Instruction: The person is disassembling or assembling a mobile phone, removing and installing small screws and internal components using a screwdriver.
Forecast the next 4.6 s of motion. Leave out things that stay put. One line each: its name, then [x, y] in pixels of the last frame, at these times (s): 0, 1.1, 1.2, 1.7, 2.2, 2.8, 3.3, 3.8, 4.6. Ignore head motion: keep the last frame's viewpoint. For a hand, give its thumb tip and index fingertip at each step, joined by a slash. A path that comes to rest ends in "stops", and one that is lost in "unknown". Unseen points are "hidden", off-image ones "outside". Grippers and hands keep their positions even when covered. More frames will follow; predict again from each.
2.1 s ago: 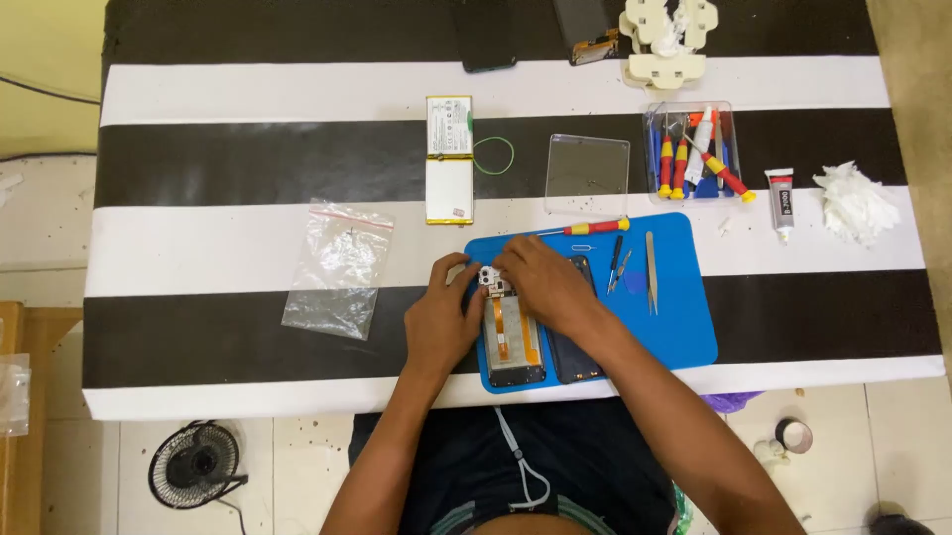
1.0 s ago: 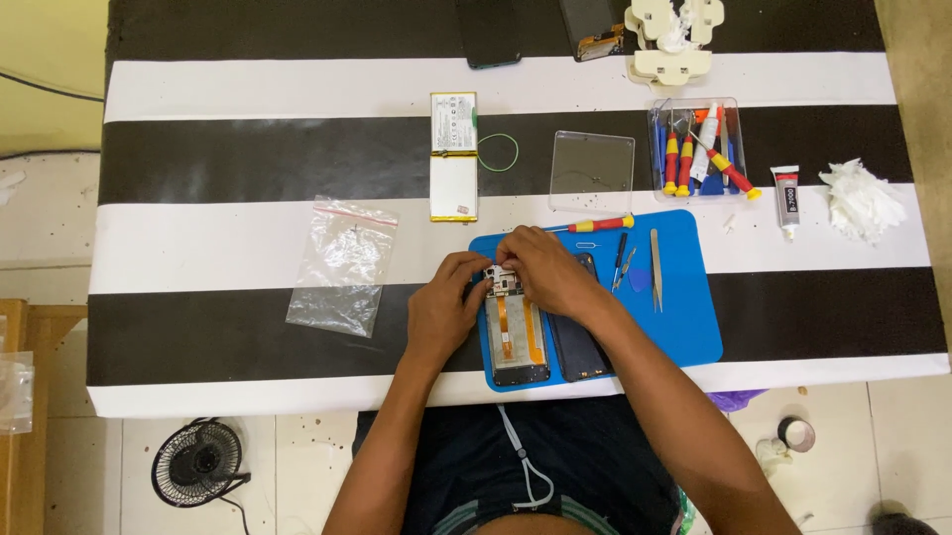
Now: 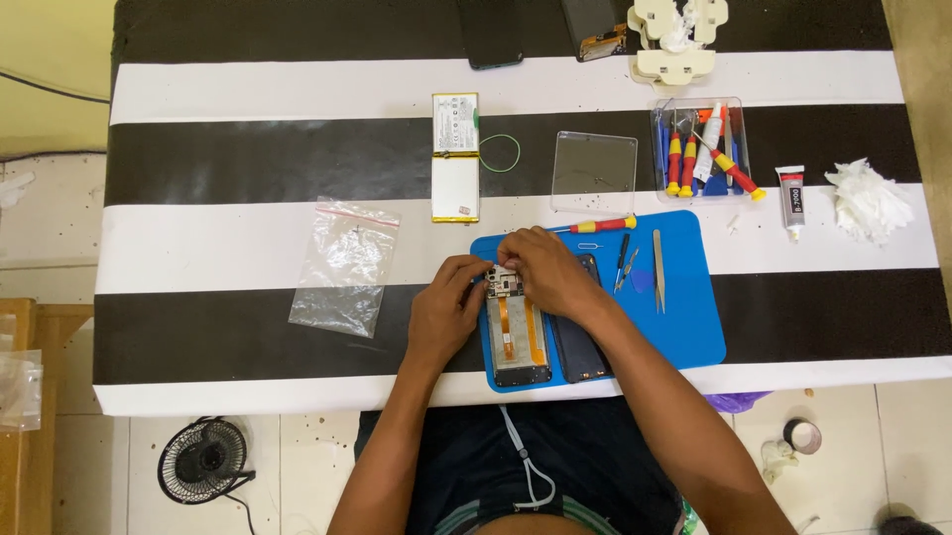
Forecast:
metal tweezers: [659, 269] [659, 269] [659, 269] [659, 269] [659, 269] [659, 269] [659, 269] [659, 269] [679, 267]
left hand: [483, 281]/[492, 266] [485, 284]/[490, 277] [485, 290]/[490, 275] [505, 313]/[502, 277] [519, 312]/[507, 274] [517, 310]/[517, 272] [517, 311]/[518, 275] [524, 306]/[516, 270] [524, 305]/[523, 269]
right hand: [511, 261]/[503, 267] [517, 279]/[502, 281] [518, 287]/[499, 278] [550, 285]/[514, 269] [550, 287]/[519, 274] [571, 277]/[541, 266] [584, 299]/[556, 278] [555, 300]/[523, 277] [676, 272]/[677, 271]

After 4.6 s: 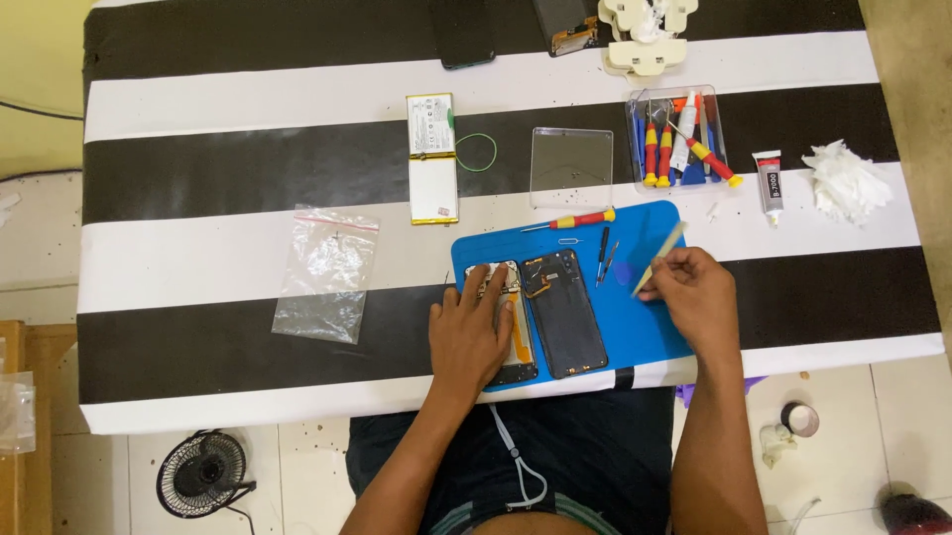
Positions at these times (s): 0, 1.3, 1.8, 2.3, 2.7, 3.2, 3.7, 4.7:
metal tweezers: [659, 259] [609, 189] [617, 186] stops
right hand: [657, 264]/[659, 263] [602, 192]/[606, 185] [616, 188]/[620, 181] [616, 192]/[618, 187] [614, 192]/[616, 187] [621, 192]/[623, 186] stops

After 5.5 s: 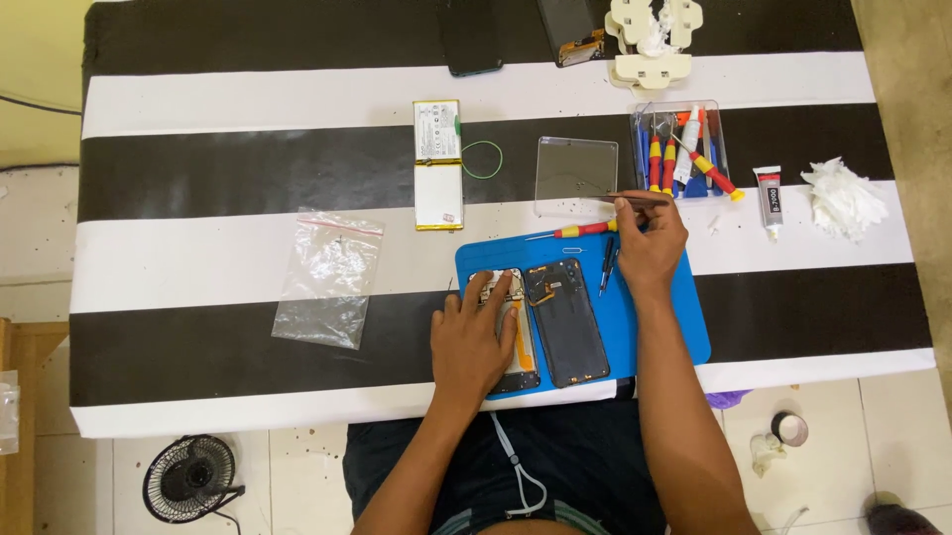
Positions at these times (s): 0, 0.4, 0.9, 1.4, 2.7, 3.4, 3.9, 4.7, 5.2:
metal tweezers: [628, 199] [636, 201] [622, 202] [628, 202] [639, 322] [635, 332] [631, 335] [571, 280] [562, 266]
right hand: [623, 199]/[625, 195] [633, 200]/[636, 195] [618, 202]/[621, 197] [622, 202]/[627, 195] [632, 323]/[638, 318] [622, 329]/[630, 329] [619, 331]/[628, 333] [564, 278]/[565, 273] [554, 260]/[548, 259]

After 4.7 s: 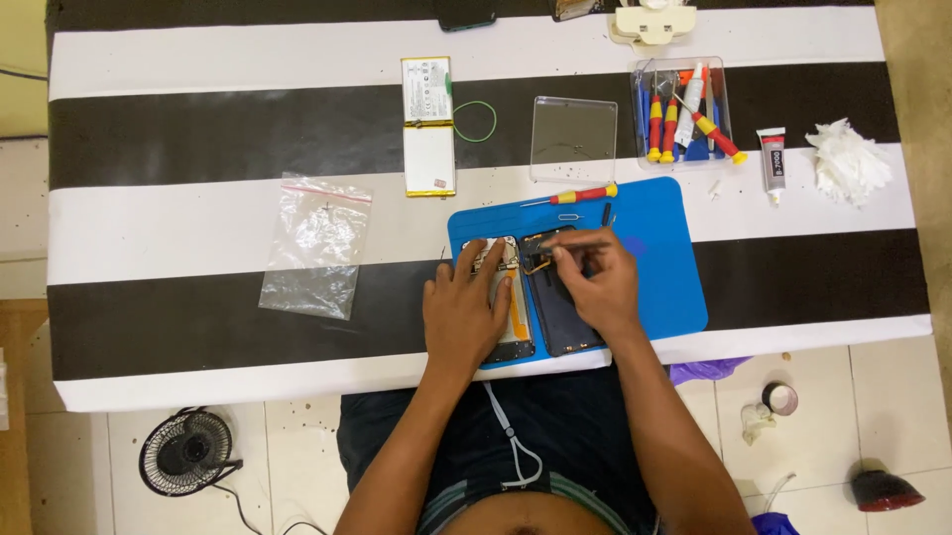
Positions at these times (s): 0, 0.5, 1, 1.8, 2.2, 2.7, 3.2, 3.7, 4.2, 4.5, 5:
metal tweezers: [567, 247] [558, 233] [580, 236] [635, 290] [635, 301] [633, 299] [583, 218] [549, 217] stops
right hand: [560, 245]/[561, 240] [550, 227]/[544, 225] [573, 231]/[572, 228] [630, 290]/[637, 286] [630, 299]/[634, 297] [626, 298]/[633, 298] [572, 219]/[575, 211] [548, 215]/[545, 206] [545, 216]/[543, 209] stops

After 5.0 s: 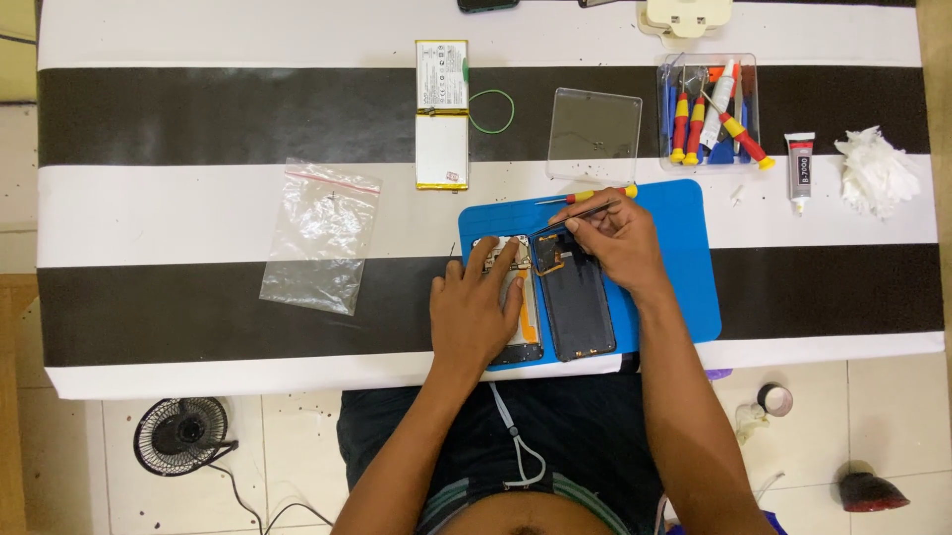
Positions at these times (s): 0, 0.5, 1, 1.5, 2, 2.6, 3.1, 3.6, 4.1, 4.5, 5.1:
metal tweezers: [571, 218] [571, 220] [572, 218] [573, 218] [576, 218] [580, 216] [601, 210] [646, 237] [585, 230] stops
right hand: [567, 219]/[569, 213] [565, 221]/[567, 213] [569, 221]/[567, 212] [571, 221]/[570, 214] [571, 223]/[571, 215] [574, 217]/[575, 209] [601, 215]/[605, 206] [639, 242]/[644, 232] [575, 233]/[576, 226] stops

